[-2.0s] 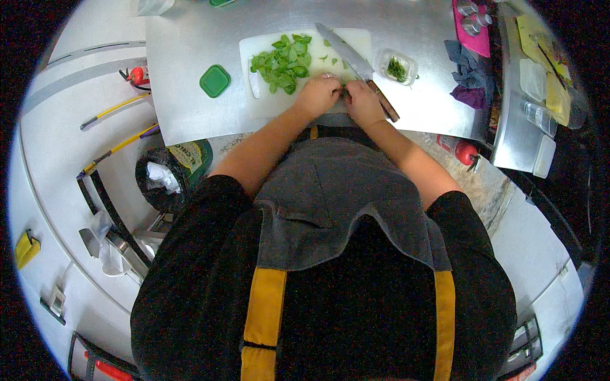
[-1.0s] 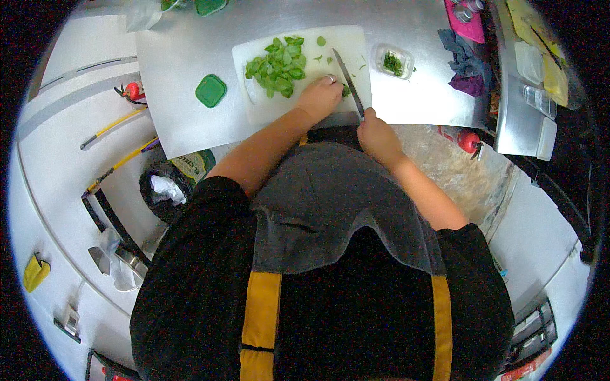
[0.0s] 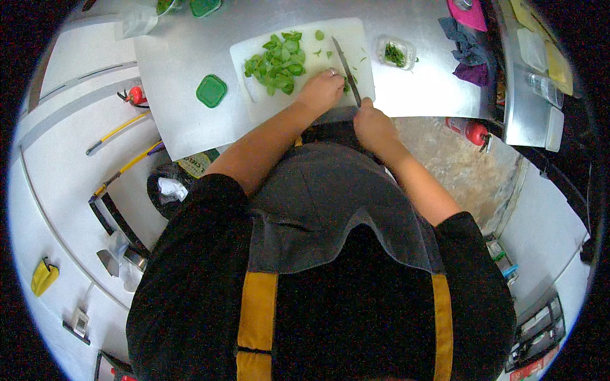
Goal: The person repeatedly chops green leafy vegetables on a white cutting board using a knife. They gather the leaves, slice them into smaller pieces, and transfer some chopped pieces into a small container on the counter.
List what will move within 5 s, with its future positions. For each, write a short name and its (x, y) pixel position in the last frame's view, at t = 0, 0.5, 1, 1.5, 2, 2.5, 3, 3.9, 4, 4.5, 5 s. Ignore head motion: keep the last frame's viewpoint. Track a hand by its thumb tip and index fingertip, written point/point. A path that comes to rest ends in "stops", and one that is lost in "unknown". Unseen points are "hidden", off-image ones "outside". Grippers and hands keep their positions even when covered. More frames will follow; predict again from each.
right hand: (360, 116)/(364, 112) (357, 116)/(363, 112) (357, 115)/(363, 112) (354, 115)/(359, 113) (354, 111)/(359, 109) (355, 113)/(359, 113) (351, 112)/(357, 110) (352, 114)/(355, 112) (352, 114)/(356, 113) (349, 113)/(354, 111) (347, 116)/(354, 113)

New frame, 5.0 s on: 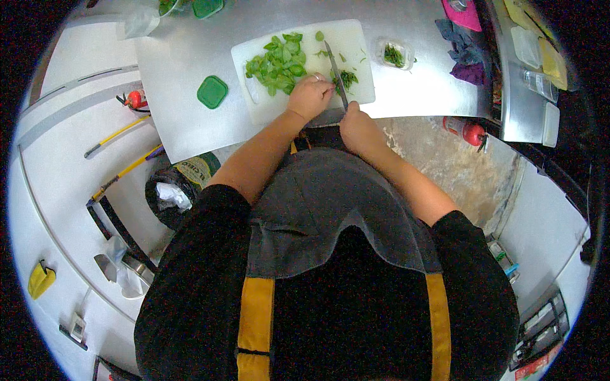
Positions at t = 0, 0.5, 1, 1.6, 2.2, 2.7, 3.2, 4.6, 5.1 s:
chef's knife with wooden handle: (341, 87) (338, 82) (352, 76) (349, 92) (397, 73) (411, 63) (417, 63) (420, 86) (371, 69)
small bunch of green leaves: (343, 81) (342, 80) (342, 80) (340, 83) (386, 56) (391, 55) (391, 55) hidden hidden
left hand: (331, 91)/(331, 89) (327, 88)/(323, 86) (326, 89)/(323, 67) (331, 88)/(330, 65) (377, 65)/(379, 46) (377, 55)/(380, 43) (391, 54)/(390, 46) (356, 56)/(357, 42) (279, 52)/(275, 50)
right hand: (348, 117)/(354, 114) (343, 115)/(350, 110) (358, 101)/(363, 102) (356, 112)/(361, 109) (395, 97)/(403, 89) (415, 86)/(419, 76) (422, 85)/(422, 73) (432, 113)/(430, 94) (395, 92)/(387, 77)

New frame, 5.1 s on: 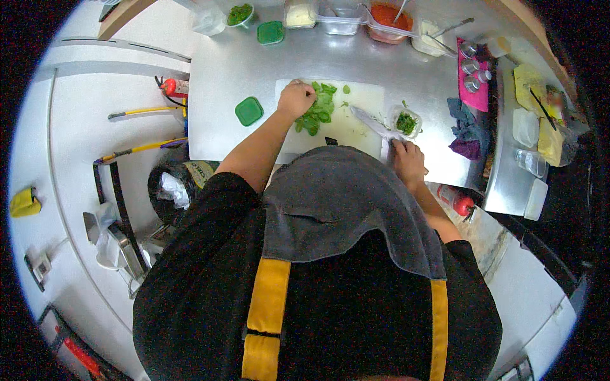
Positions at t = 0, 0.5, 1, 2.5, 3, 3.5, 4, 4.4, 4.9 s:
small bunch of green leaves: hidden hidden (319, 100) (341, 99) (337, 106) (324, 104) (321, 104) (321, 112) (341, 116)
left hand: (313, 96)/(310, 92) (298, 98)/(299, 100) (305, 104)/(305, 95) (304, 108)/(294, 112) (305, 102)/(305, 95) (318, 103)/(318, 93) (317, 103)/(318, 98) (319, 109)/(319, 106) (281, 103)/(281, 96)
right hand: (398, 155)/(395, 141) (317, 103)/(318, 96) (323, 104)/(323, 97) (342, 99)/(343, 102) (339, 104)/(343, 105) (329, 100)/(328, 101) (323, 105)/(324, 105) (322, 111)/(325, 108) (342, 116)/(345, 113)

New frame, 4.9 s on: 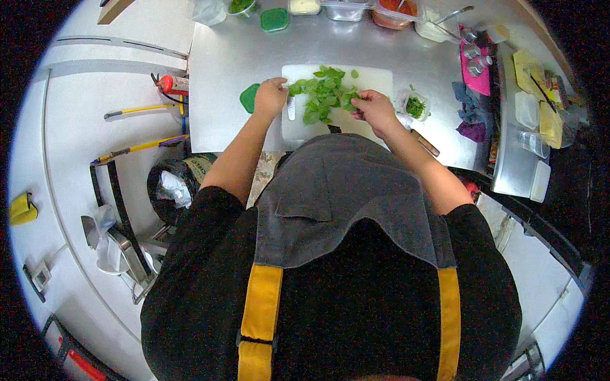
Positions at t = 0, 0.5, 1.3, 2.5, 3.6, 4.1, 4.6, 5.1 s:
small bunch of green leaves: (350, 101) (356, 103) (343, 95) (345, 80) (356, 86) (352, 82) (350, 80) (346, 60)
left hand: (287, 90)/(286, 83) (291, 92)/(288, 91) (341, 76)/(340, 69) (338, 78)/(343, 73) (339, 75)/(340, 77) (347, 80)/(346, 85) (344, 79)/(338, 82) (341, 62)/(336, 60)
right hand: (351, 100)/(353, 97) (358, 101)/(360, 99) (347, 98)/(345, 96) (347, 78)/(346, 76) (357, 84)/(359, 85) (354, 82)/(355, 82) (353, 82)/(354, 78) (352, 67)/(349, 63)

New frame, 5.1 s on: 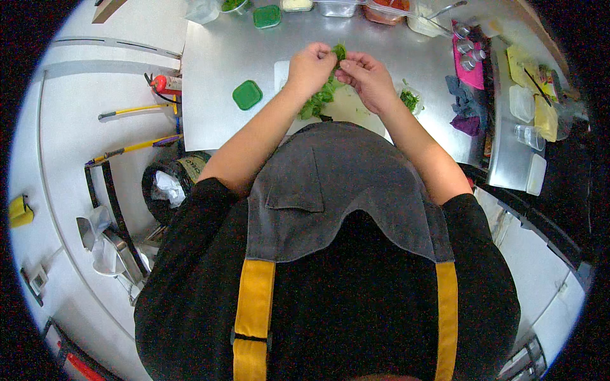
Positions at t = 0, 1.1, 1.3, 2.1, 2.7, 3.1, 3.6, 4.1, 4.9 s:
small bunch of green leaves: (338, 55) (351, 76) (345, 76) (335, 83) (359, 101) (367, 104) (352, 87) (346, 95) (349, 110)
left hand: (333, 57)/(328, 55) (303, 79)/(301, 78) (314, 74)/(317, 77) (334, 79)/(333, 82) (321, 74)/(324, 67) (315, 62)/(315, 63) (350, 85)/(345, 78) (345, 94)/(344, 96) (345, 112)/(346, 106)
right hand: (344, 61)/(341, 58) (353, 74)/(355, 77) (347, 75)/(349, 76) (341, 80)/(340, 81) (359, 100)/(362, 104) (367, 104)/(370, 107) (354, 90)/(354, 91) (350, 94)/(350, 95) (353, 111)/(351, 105)

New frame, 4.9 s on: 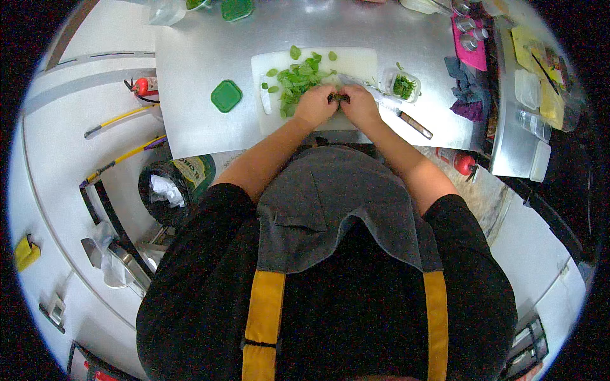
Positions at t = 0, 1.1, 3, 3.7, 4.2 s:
chef's knife with wooden handle: (387, 104) (387, 104) (354, 107) stops
right hand: (343, 100)/(341, 93) (345, 108)/(342, 104) (357, 131)/(361, 129) (351, 129)/(354, 127) (349, 127)/(355, 124)

